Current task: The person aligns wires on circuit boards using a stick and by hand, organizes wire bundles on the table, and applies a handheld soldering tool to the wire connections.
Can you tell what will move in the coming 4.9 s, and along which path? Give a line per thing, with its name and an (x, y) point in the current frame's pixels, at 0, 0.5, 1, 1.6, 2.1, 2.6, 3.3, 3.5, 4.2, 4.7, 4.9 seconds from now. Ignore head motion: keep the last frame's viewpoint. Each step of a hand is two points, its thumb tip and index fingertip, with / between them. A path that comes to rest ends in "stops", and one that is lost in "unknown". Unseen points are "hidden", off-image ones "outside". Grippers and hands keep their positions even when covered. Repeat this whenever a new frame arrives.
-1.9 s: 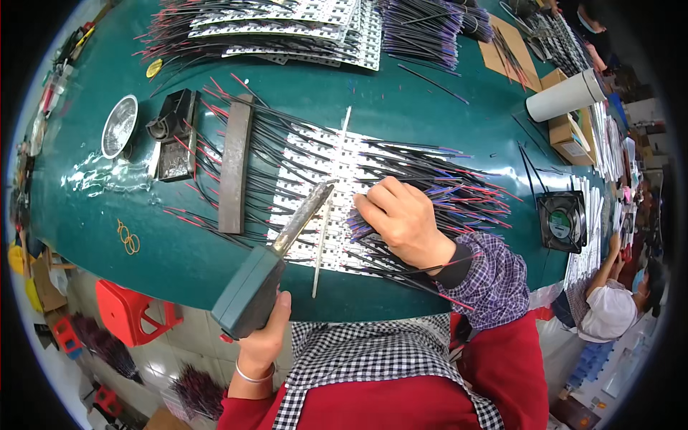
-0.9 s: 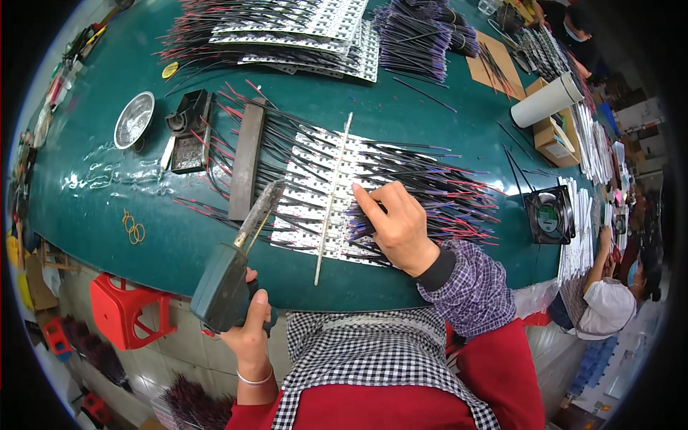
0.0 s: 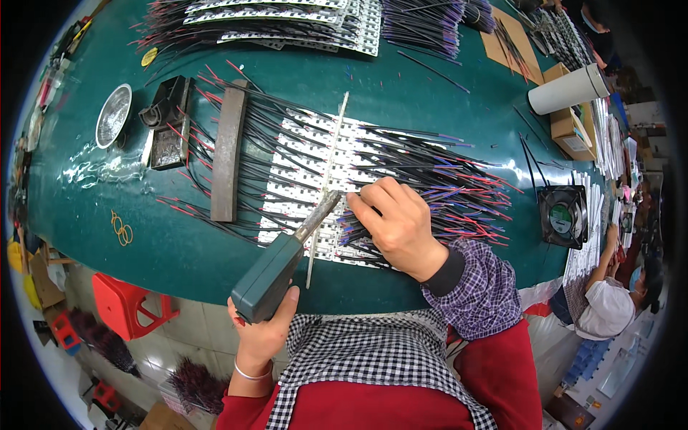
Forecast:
dark green soldering gun: (272, 271) (269, 280) (277, 276) (274, 277) (243, 292) (246, 290) (268, 291) (274, 289) (260, 298) (275, 289) (278, 288)
handful of purple-tipped black wires: (365, 227) (364, 228) (364, 227) (363, 232) (380, 246) (372, 249) (369, 245) stops
left hand: (294, 293)/(284, 279) (293, 299)/(283, 286) (295, 297)/(287, 283) (291, 300)/(285, 290) (272, 309)/(253, 280) (272, 306)/(253, 279) (286, 307)/(270, 282) (294, 304)/(284, 293) (287, 313)/(274, 298) (293, 305)/(284, 296) (294, 305)/(287, 295)
right hand: (364, 215)/(359, 199) (363, 215)/(360, 201) (365, 214)/(358, 200) (361, 220)/(355, 206) (372, 236)/(354, 213) (366, 235)/(353, 209) (380, 234)/(353, 206) (370, 233)/(358, 210) (369, 233)/(360, 211) stops

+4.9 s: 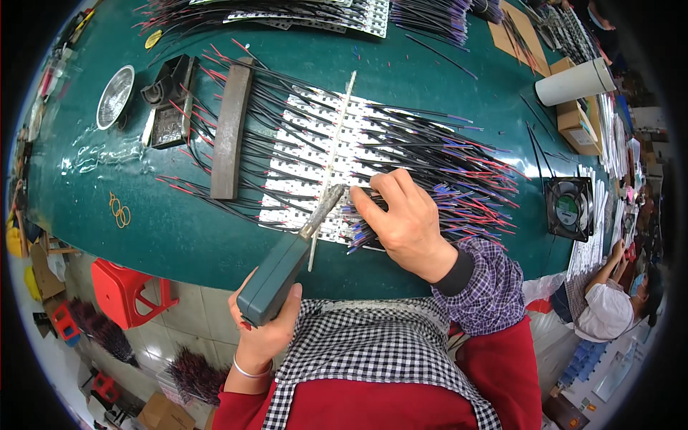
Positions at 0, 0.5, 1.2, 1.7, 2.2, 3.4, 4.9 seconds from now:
dark green soldering gun: (278, 271) (268, 279) (283, 274) (248, 281) (281, 269) (210, 268) (276, 286)
handful of purple-tipped black wires: (372, 227) (372, 227) (371, 226) (374, 225) (375, 222) (376, 222) (364, 239)
left hand: (295, 289)/(288, 278) (288, 298)/(276, 273) (293, 293)/(289, 286) (277, 300)/(256, 273) (295, 287)/(286, 279) (248, 288)/(218, 256) (292, 301)/(284, 288)

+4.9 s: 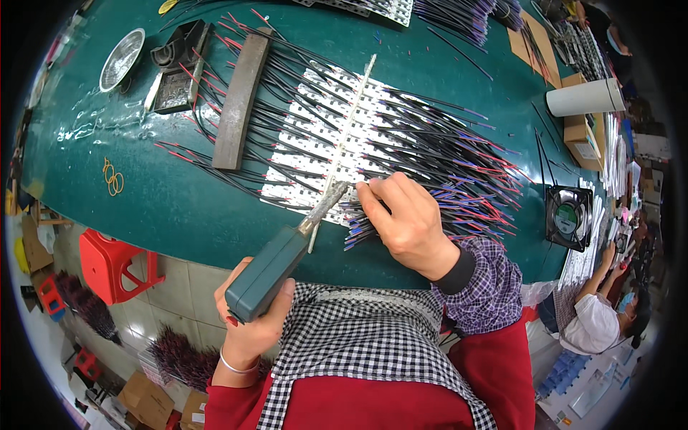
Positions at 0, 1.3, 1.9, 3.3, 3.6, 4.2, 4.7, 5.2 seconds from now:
dark green soldering gun: (272, 268) (274, 272) (246, 278) (266, 280) (267, 281) (264, 285) (268, 281) (241, 289)
handful of purple-tipped black wires: (369, 225) (367, 228) (373, 227) (366, 239) (364, 240) (366, 244) (363, 246) (370, 250)
left hand: (288, 284)/(281, 271) (285, 290)/(279, 280) (274, 304)/(255, 271) (282, 296)/(274, 282) (281, 298)/(275, 285) (280, 301)/(272, 286) (276, 302)/(270, 290) (268, 315)/(245, 279)
right hand: (374, 209)/(368, 188) (370, 212)/(365, 193) (377, 210)/(375, 191) (373, 220)/(358, 202) (369, 222)/(358, 202) (368, 224)/(361, 206) (365, 228)/(357, 207) (367, 232)/(358, 208)

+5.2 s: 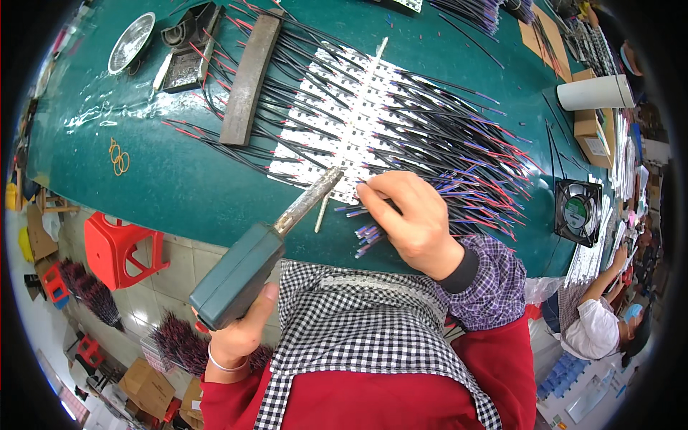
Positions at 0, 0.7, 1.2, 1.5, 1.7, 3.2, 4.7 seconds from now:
dark green soldering gun: (244, 269) (233, 264) (250, 269) (260, 274) (265, 276) (270, 280) (171, 267)
left hand: (271, 297)/(249, 258) (266, 290)/(242, 253) (274, 294)/(253, 256) (281, 289)/(270, 271) (282, 289)/(274, 272) (285, 292)/(279, 281) (217, 286)/(186, 245)
right hand: (376, 213)/(368, 187) (369, 204)/(360, 169) (385, 213)/(368, 187) (381, 216)/(365, 192) (378, 216)/(366, 194) (378, 220)/(365, 196) (372, 221)/(366, 202)

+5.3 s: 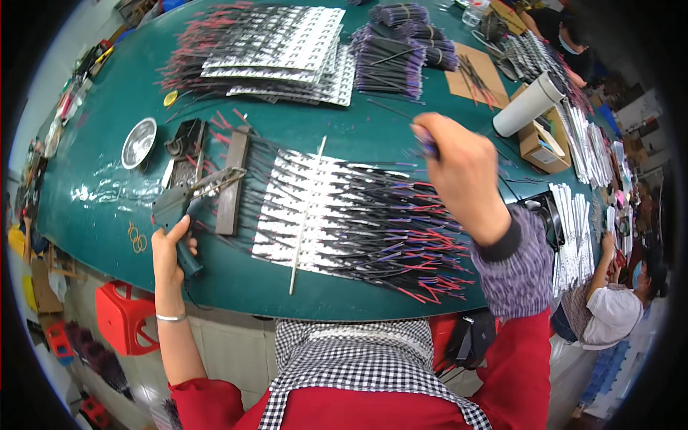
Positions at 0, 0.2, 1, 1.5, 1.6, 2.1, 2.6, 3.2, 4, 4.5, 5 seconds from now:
thin white stick: (305, 214) (305, 214) (314, 193) (313, 193) (312, 191) (299, 235) (269, 313) (262, 304) (260, 310) (271, 300) (272, 261)
handful of purple-tipped black wires: (429, 144) (433, 108) (408, 75) (413, 97) (408, 101) (372, 170) (371, 171) (372, 166) (371, 173) stops
left hand: (185, 215)/(186, 225) (192, 210)/(186, 225) (305, 254)/(299, 243) (305, 244)/(294, 234) (302, 244)/(294, 236) (280, 297)/(275, 290) (260, 363)/(259, 351) (256, 358)/(256, 346) (254, 363)/(251, 350) (265, 346)/(263, 332) (261, 315)/(260, 299)
right hand: (426, 139)/(423, 130) (409, 105)/(406, 98) (409, 83)/(407, 73) (398, 93)/(405, 98) (388, 99)/(398, 105) (365, 176)/(363, 164) (367, 174)/(368, 167) (368, 172)/(368, 165) (362, 175)/(362, 169) stops

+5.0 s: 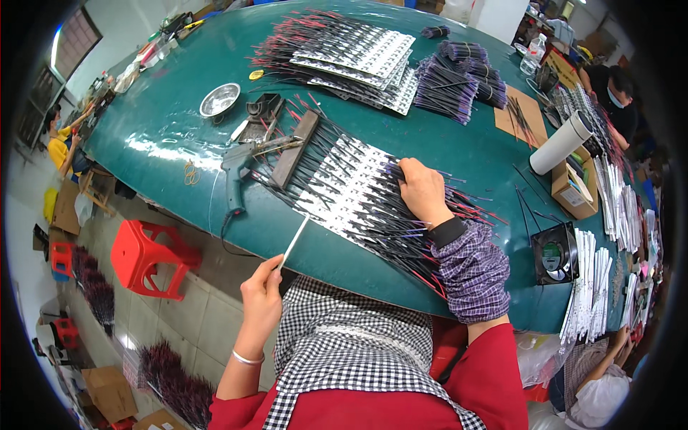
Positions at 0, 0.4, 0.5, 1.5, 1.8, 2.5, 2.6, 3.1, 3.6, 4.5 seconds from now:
thin white stick: (304, 225) (327, 180) (336, 164) (407, 195) (419, 204) (406, 251) (394, 249) (406, 255) (395, 243) (316, 158)
handful of purple-tipped black wires: (407, 174) (403, 176) (402, 177) (428, 211) (534, 200) (402, 149) (405, 146) (400, 137) (450, 124) (391, 148)
left hand: (276, 272)/(281, 258) (304, 215)/(308, 204) (314, 201)/(317, 193) (365, 244)/(377, 221) (385, 266)/(395, 235) (358, 284)/(385, 257) (334, 282)/(363, 255) (357, 286)/(375, 253) (309, 265)/(332, 241) (291, 202)/(291, 190)
right hand: (401, 178)/(403, 171) (398, 180)/(401, 173) (398, 182)/(401, 174) (437, 218)/(425, 201) (514, 203)/(510, 168) (405, 159)/(407, 151) (405, 154)/(409, 148) (406, 145)/(407, 136) (413, 148)/(419, 143) (356, 139)/(359, 135)

